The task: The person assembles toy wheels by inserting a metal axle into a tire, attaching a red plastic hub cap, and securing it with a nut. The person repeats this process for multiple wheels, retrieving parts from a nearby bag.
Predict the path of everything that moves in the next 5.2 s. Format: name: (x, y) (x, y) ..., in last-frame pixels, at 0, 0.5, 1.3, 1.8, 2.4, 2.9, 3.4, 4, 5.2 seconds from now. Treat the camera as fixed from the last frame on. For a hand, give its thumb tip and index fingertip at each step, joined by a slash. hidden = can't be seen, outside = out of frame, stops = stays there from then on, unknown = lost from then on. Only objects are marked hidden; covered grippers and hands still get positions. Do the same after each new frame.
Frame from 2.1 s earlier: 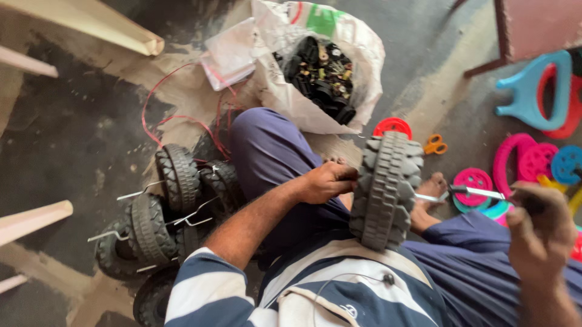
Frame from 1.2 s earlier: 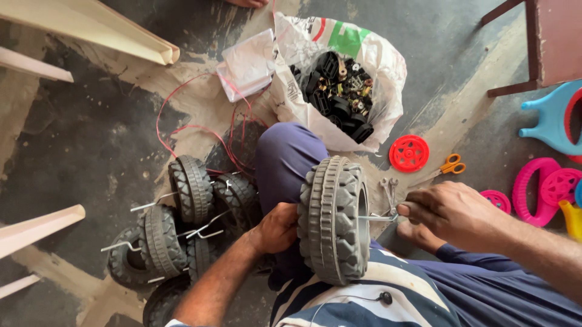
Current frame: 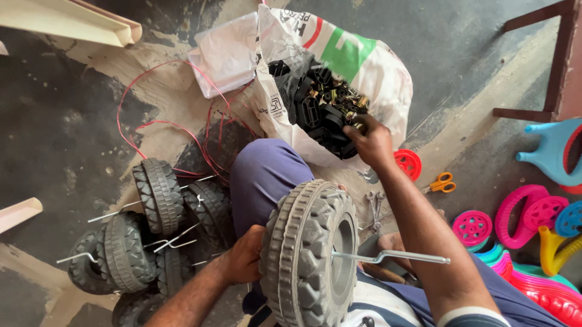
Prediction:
gray toy tire: (309, 254) (307, 245) (307, 242) (308, 243) (303, 250) (299, 251) (297, 251) (296, 254) (294, 256)
bent metal axle: (382, 255) (383, 247) (383, 241) (386, 242) (374, 255) (373, 256) (372, 257) (372, 260) (369, 266)
white sack of small parts: (329, 89) (328, 83) (329, 94) (330, 91) (334, 106) (329, 102) (327, 103) (325, 105) (326, 123)
left hand: (281, 259)/(288, 252) (277, 250)/(279, 240) (280, 242)/(279, 242) (281, 242)/(280, 242) (273, 250)/(278, 251) (271, 250)/(281, 251) (263, 250)/(273, 253) (265, 257)/(275, 258) (261, 259)/(271, 260)
right hand: (347, 128)/(356, 119) (368, 79)/(364, 80) (382, 104)/(387, 97) (358, 103)/(364, 94) (345, 108)/(354, 100) (373, 94)/(380, 79) (358, 95)/(363, 78) (391, 27)/(384, 49) (353, 96)/(349, 88)

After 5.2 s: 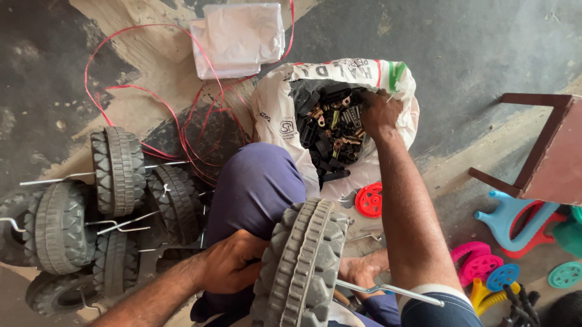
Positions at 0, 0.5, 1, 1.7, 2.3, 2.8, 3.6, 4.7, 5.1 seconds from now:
gray toy tire: (300, 265) (300, 264) (304, 264) (313, 270) (318, 262) (311, 257) (313, 241) (328, 243) (328, 238)
bent metal axle: (382, 287) (383, 285) (388, 281) (384, 265) (378, 260) (373, 248) (377, 238) (395, 244) (395, 237)
white sack of small parts: (335, 125) (336, 126) (338, 112) (358, 112) stops
black plastic spacer: hidden hidden hidden (471, 271) (404, 278) (336, 255) (338, 242) (352, 247) (349, 240)
black plastic spacer: hidden hidden hidden hidden hidden (450, 270) (436, 272) (364, 256) (358, 242)
left hand: (262, 265)/(274, 268) (264, 265)/(278, 268) (270, 260)/(281, 263) (285, 277)/(296, 269) (287, 270)/(297, 266) (282, 266)/(295, 263) (275, 242)/(292, 240) (299, 250)/(305, 252) (293, 245)/(306, 247)
right hand: (364, 103)/(361, 94) (358, 107)/(360, 98) (361, 125)/(381, 108) (480, 285)/(468, 267) (406, 297)/(413, 270) (454, 282)/(458, 261) (437, 282)/(456, 264) (363, 263)/(367, 253) (430, 211)/(433, 183)

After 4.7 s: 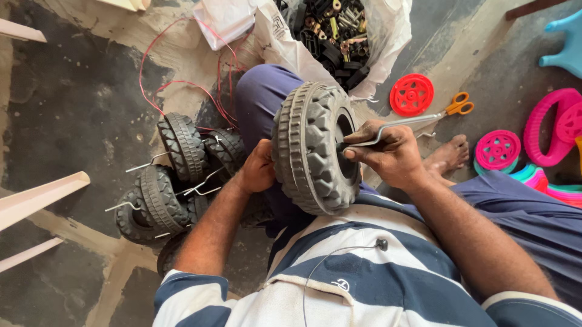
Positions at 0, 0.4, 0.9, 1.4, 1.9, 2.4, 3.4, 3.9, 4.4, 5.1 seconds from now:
gray toy tire: (316, 148) (317, 146) (310, 145) (306, 151) (307, 155) (303, 147) (307, 148) stops
bent metal axle: (380, 130) (381, 126) (376, 124) (366, 128) (365, 129) (361, 120) (370, 121) (371, 122) (368, 120) (372, 124)
red plastic hub cap: hidden hidden (415, 100) (424, 88) (421, 110) (402, 103) (337, 144) (333, 144) (333, 141) (333, 148)
black plastic spacer: (339, 146) (338, 143) (332, 143) (328, 146) (329, 149) (325, 142) hidden hidden hidden hidden
black plastic spacer: (346, 146) (347, 142) (340, 142) (336, 145) (336, 148) (332, 140) hidden hidden hidden hidden
left hand: (290, 160)/(298, 161) (288, 159)/(299, 157) (281, 158)/(291, 157) (275, 162)/(286, 158) (281, 169)/(291, 171) (277, 163)/(285, 166) (278, 163)/(289, 160) (282, 164)/(289, 164) stops
right hand: (348, 154)/(347, 142) (423, 95)/(422, 68) (410, 108)/(446, 81) (436, 96)/(442, 79) (421, 135)/(421, 117) (408, 127)/(404, 106) (342, 162)/(338, 128) (341, 160)/(340, 132) (337, 159)/(337, 134) (341, 192)/(350, 117)

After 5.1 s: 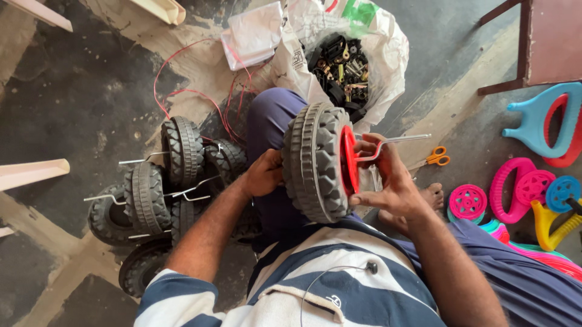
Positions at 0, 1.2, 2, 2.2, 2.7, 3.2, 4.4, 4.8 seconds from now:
gray toy tire: (318, 163) (324, 163) (320, 172) (320, 179) (318, 180) (319, 177) (321, 186) (324, 186)
bent metal axle: (380, 145) (377, 142) (377, 153) (384, 169) (376, 170) (382, 163) hidden (383, 187)
red plastic hub cap: (349, 161) (378, 147) (386, 165) (385, 183) (378, 183) (378, 173) (381, 200) (394, 182)
black plastic spacer: hidden (346, 157) (341, 169) (340, 172) (336, 179) (338, 176) hidden (346, 188)
black plastic spacer: hidden (352, 156) (346, 169) (345, 172) (342, 180) (341, 178) (346, 189) (352, 189)
left hand: (292, 173)/(300, 174) (296, 172)/(304, 175) (289, 179)/(303, 177) (294, 189)/(302, 188) (288, 182)/(303, 173) (292, 185)/(304, 179) (294, 192)/(303, 195) (300, 191)/(306, 193)
right hand: (354, 202)/(367, 135) (382, 161)/(392, 168) (396, 154)/(378, 145) (393, 173)/(370, 148) (383, 152)/(372, 151) (404, 166)/(396, 159) (397, 218)/(359, 175) (391, 176)/(362, 159)

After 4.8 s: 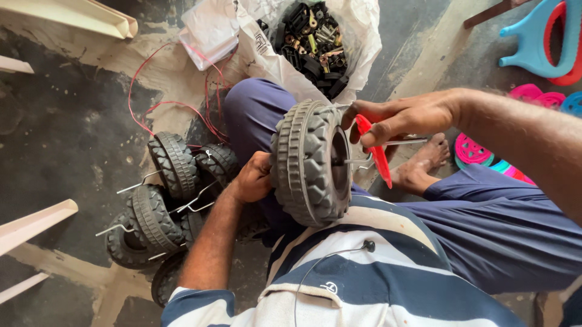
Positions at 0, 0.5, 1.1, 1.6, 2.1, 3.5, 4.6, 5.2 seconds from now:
gray toy tire: (310, 163) (313, 162) (313, 156) (302, 137) (304, 142) (304, 144) (305, 150) (307, 157)
bent metal axle: (373, 154) (376, 149) (377, 145) (367, 117) (367, 120) (369, 123) (363, 129) (368, 134)
red plastic hub cap: (374, 151) (383, 144) (445, 135) (413, 118) (394, 136) stops
black plastic spacer: (334, 162) (338, 160) (339, 157) (328, 135) (331, 139) hidden (330, 144) (328, 152)
black plastic spacer: (340, 162) (345, 160) (344, 157) (334, 134) (336, 137) (329, 143) (358, 129) hidden
left hand: (285, 173)/(293, 174) (288, 171)/(296, 171) (283, 164)/(293, 163) (266, 156)/(280, 148) (271, 158)/(282, 153) (275, 158)/(284, 156) (278, 162)/(289, 158) (276, 166)/(289, 163)
right hand: (365, 147)/(339, 130) (368, 130)/(356, 101) (426, 168)/(423, 101) (390, 123)/(406, 93) (348, 149)/(345, 119) (331, 155)/(329, 135) (364, 132)/(384, 105) (487, 75)/(510, 64)

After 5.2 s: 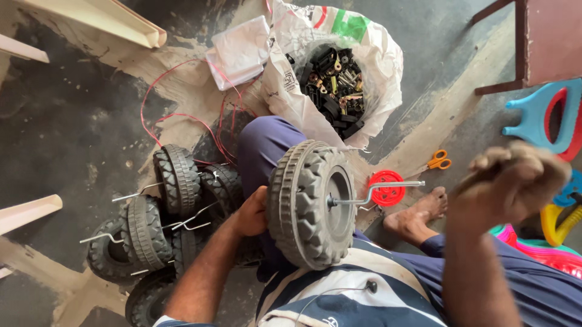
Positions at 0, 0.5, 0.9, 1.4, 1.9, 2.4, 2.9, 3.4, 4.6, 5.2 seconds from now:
gray toy tire: (311, 204) (306, 201) (303, 195) (307, 194) (307, 183) (309, 185) (305, 184) (305, 184) (315, 191) (321, 168)
bent metal axle: (371, 191) (368, 189) (367, 182) (373, 180) (374, 170) (376, 169) (372, 170) (371, 170) (367, 175) (381, 155)
white sack of small parts: (332, 74) (332, 74) (320, 67) (322, 73) (323, 65) (327, 58) (323, 67) (322, 66) (393, 86) (393, 86)
black plastic spacer: (331, 202) (327, 197) (327, 191) (332, 189) (333, 179) (335, 179) (331, 179) (331, 180) (333, 187) (344, 167)
black plastic spacer: hidden hidden hidden hidden hidden hidden hidden hidden (427, 169) (364, 170)
left hand: (280, 209)/(293, 207) (281, 206)/(290, 203) (277, 198)/(282, 193) (276, 198)/(277, 185) (279, 183)/(286, 182) (277, 185)/(285, 181) (278, 182)/(284, 183) (277, 182)/(283, 184) (285, 200)/(301, 195) (285, 179)/(296, 179)
right hand: (485, 165)/(506, 160) (347, 93)/(351, 87) (340, 73)/(330, 74) (376, 86)/(371, 86) (343, 62)/(348, 67) (349, 71)/(351, 70) (357, 73)/(357, 80) (349, 83)/(356, 81) (437, 174)/(432, 162) (367, 171)/(364, 164)

